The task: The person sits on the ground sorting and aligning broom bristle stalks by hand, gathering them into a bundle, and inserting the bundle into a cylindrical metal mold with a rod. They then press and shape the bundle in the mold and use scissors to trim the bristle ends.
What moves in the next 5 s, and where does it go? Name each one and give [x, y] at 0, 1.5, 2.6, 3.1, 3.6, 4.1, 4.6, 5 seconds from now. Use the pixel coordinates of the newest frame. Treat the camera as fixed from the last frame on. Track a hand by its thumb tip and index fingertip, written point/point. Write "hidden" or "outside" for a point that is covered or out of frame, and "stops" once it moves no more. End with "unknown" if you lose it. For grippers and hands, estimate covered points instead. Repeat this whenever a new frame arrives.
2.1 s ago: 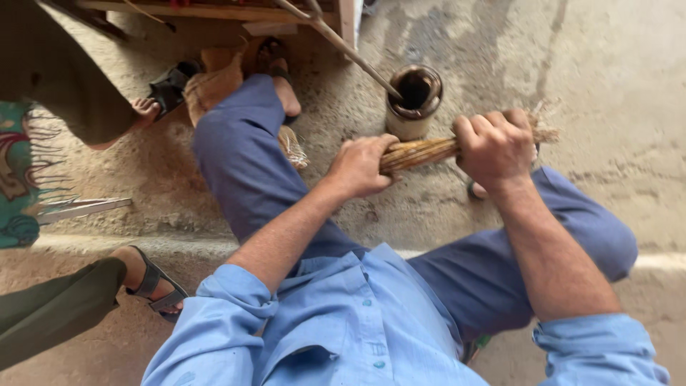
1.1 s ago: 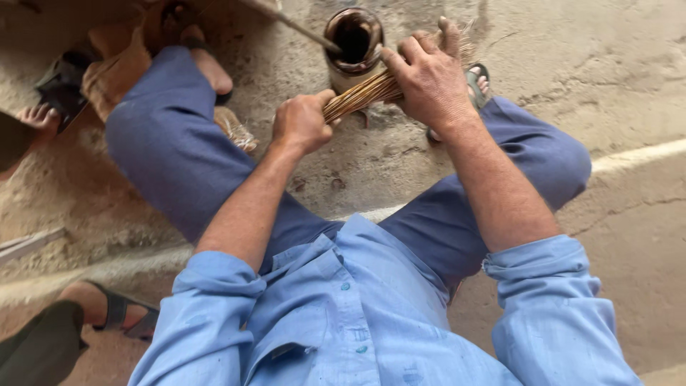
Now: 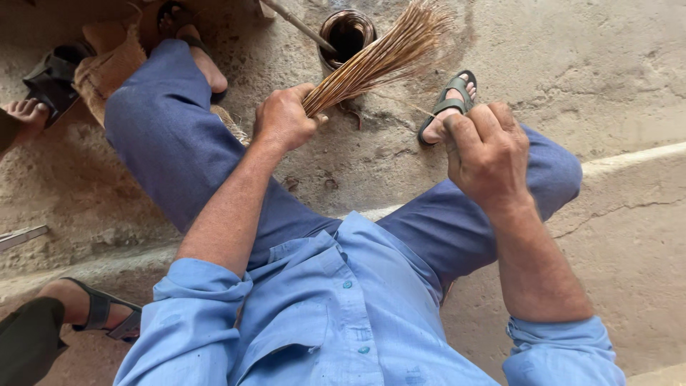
bundle of copper-colored strands: [359, 71] [380, 174] [382, 81] [381, 76] [350, 69] [305, 65] [56, 91] [41, 94]
left hand: [326, 120]/[320, 100] [336, 143]/[344, 140] [367, 163]/[354, 107] [371, 147]/[349, 86] [370, 131]/[352, 77] [315, 132]/[317, 66] outside/[28, 47] outside/[6, 28]
right hand: [441, 123]/[449, 120] [406, 175]/[397, 161] [379, 112]/[378, 102] [396, 79]/[395, 83] [384, 84]/[373, 76] [381, 91]/[375, 81] [493, 35]/[491, 30] [446, 78]/[448, 58]

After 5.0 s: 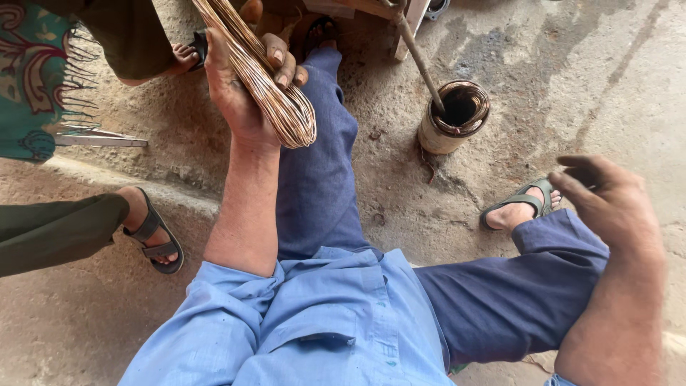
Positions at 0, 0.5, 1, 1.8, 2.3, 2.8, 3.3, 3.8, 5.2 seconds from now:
bundle of copper-colored strands: [249, 59] [317, 80] [337, 86] [324, 82] [317, 45] [365, 71] [394, 78] [470, 107] hidden
left hand: [211, 40]/[255, 9] [318, 81]/[336, 71] [344, 91]/[359, 79] [334, 95]/[349, 83] [360, 112]/[360, 86] [399, 130]/[403, 110] [415, 152]/[424, 129] [494, 165]/[508, 138] [441, 183]/[436, 157]
right hand: [556, 178]/[565, 162] [516, 196]/[527, 174] [519, 194]/[532, 174] [517, 194]/[529, 171] [514, 184]/[523, 161] [500, 165]/[514, 141] [495, 167]/[507, 142] [441, 213]/[463, 166] unknown

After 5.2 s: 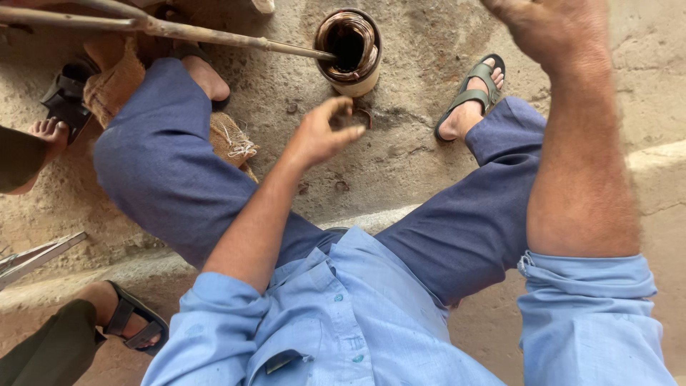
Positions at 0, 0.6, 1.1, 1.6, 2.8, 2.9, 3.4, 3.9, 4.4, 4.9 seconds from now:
cream metal cylinder with coiled strands inside: [349, 54] [349, 54] [351, 55] [354, 60] [349, 56] [349, 56] [343, 55] [341, 57] [345, 51] [339, 80]
left hand: [362, 131]/[348, 104] [382, 36]/[351, 24] [376, 22]/[348, 38] [369, 40]/[348, 43] [347, 56]/[292, 51] [345, 52]/[291, 53] [371, 44]/[304, 53] [341, 50]/[316, 53] [360, 43]/[309, 52] [337, 84]/[305, 58]

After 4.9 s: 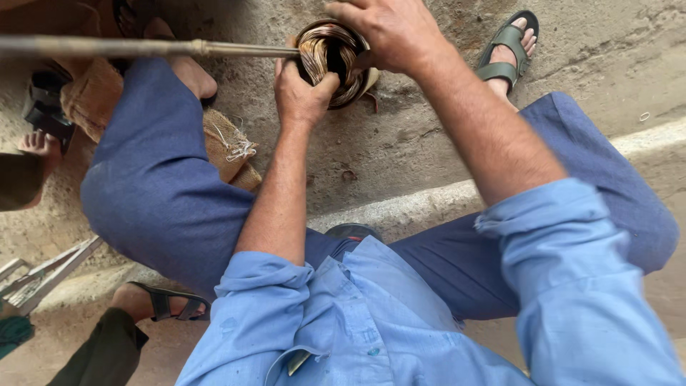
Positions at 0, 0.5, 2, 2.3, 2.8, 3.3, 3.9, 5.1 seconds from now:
cream metal cylinder with coiled strands inside: [337, 64] [353, 65] [341, 58] [341, 55] [360, 62] [352, 50] [340, 63] [341, 49]
long metal rod with forked handle: [155, 47] [155, 47] [155, 47] [155, 47] [155, 47] [155, 47] [155, 47] [229, 38]
left hand: [334, 70]/[294, 38] [366, 94]/[317, 26] [367, 107]/[335, 59] [356, 112]/[332, 80] [320, 48]/[301, 33] [263, 22]/outside [309, 17]/outside outside

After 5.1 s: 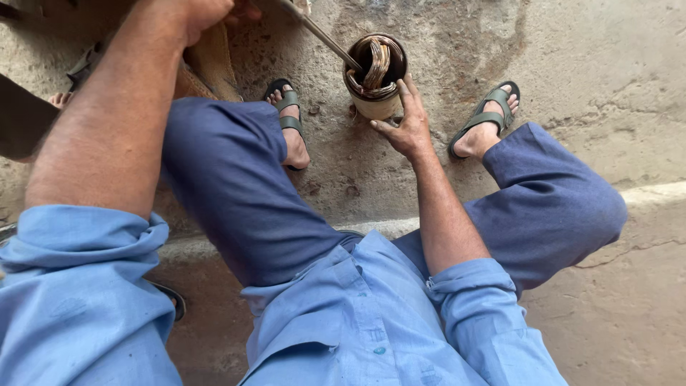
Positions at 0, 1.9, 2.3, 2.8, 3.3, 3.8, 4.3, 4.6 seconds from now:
cream metal cylinder with coiled strands inside: [376, 78] [312, 53] [339, 71] [346, 82] [344, 88] [343, 91] [341, 94] [338, 101]
long metal rod with forked handle: [316, 30] [248, 93] [275, 102] [285, 70] [344, 89] [402, 116] [401, 120] [398, 130]
left hand: outside [234, 81]/[250, 78] [249, 83]/[262, 86] [271, 42]/[287, 58] [274, 50]/[282, 62] [303, 68]/[301, 74] [305, 80]/[301, 78] [287, 62]/[288, 69]
right hand: [369, 125]/[397, 76] [327, 23]/[347, 17] [367, 71]/[383, 75] [366, 119]/[370, 111] [395, 101]/[397, 93] [411, 120]/[418, 116] [419, 119]/[421, 121] [413, 134]/[415, 136]

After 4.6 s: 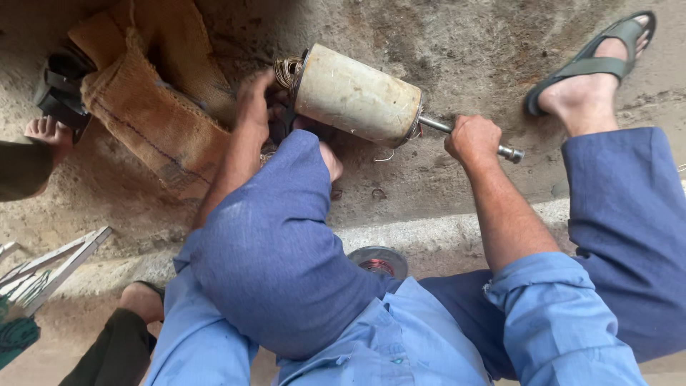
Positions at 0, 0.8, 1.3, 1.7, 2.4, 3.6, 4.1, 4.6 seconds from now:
cream metal cylinder with coiled strands inside: [358, 96] [368, 88] [373, 87] [376, 86] [376, 98] [371, 83] [345, 99] [181, 121]
long metal rod with forked handle: [434, 123] [438, 135] [460, 120] [457, 113] [462, 115] [438, 124] [407, 147] [402, 83]
left hand: [287, 56]/[289, 58] [313, 50]/[314, 38] [318, 62]/[316, 57] [315, 80]/[304, 77] [314, 100]/[299, 88] [293, 43]/[301, 46] [267, 35]/[267, 32] outside
right hand: [454, 129]/[456, 129] [426, 137]/[437, 134] [473, 133]/[485, 135] [448, 119]/[461, 104] [427, 114]/[432, 108] [432, 127]/[436, 115] [411, 151]/[411, 134] [363, 60]/[377, 45]

